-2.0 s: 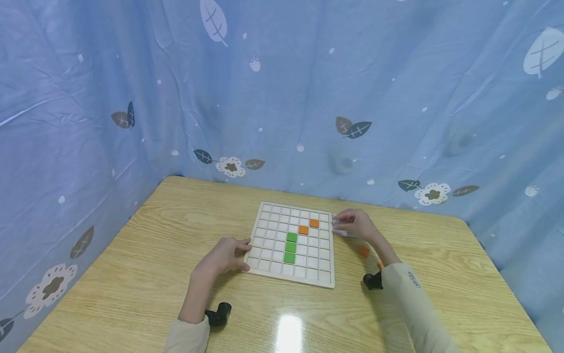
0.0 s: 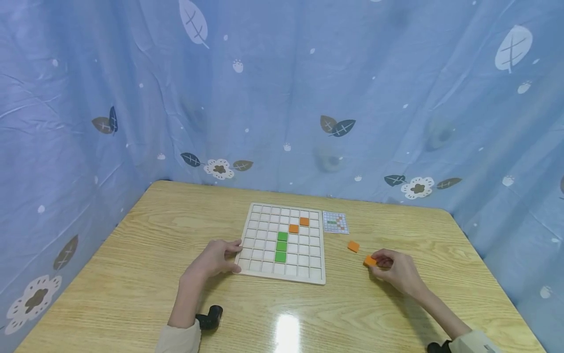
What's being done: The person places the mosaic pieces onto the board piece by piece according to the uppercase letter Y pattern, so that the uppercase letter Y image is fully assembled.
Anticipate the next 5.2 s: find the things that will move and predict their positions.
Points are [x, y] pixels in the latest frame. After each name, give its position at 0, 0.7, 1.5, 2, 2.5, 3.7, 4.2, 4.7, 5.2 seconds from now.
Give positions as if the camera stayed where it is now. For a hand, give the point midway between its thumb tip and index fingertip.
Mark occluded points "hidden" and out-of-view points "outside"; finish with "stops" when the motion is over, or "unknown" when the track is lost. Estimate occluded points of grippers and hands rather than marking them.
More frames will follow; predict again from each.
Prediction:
orange square mosaic tile: [370, 261] [351, 249] [312, 229] [282, 221] [276, 225] stops
right hand: [373, 265] [354, 254] [314, 233] [286, 224] [278, 227] [278, 226] [333, 224] [351, 246] [357, 250]

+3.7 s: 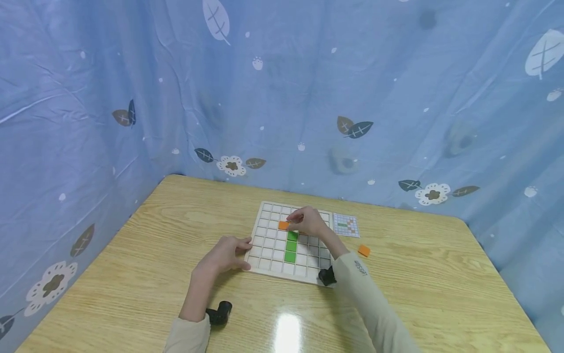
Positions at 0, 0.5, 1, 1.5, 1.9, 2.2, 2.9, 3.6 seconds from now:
orange square mosaic tile: [364, 251] [364, 251] [364, 251] [367, 251] [358, 243] [341, 231] [299, 213] [281, 217]
right hand: [289, 225] [344, 226] [363, 250] [369, 254] [360, 247] [343, 235] [299, 216] [281, 217]

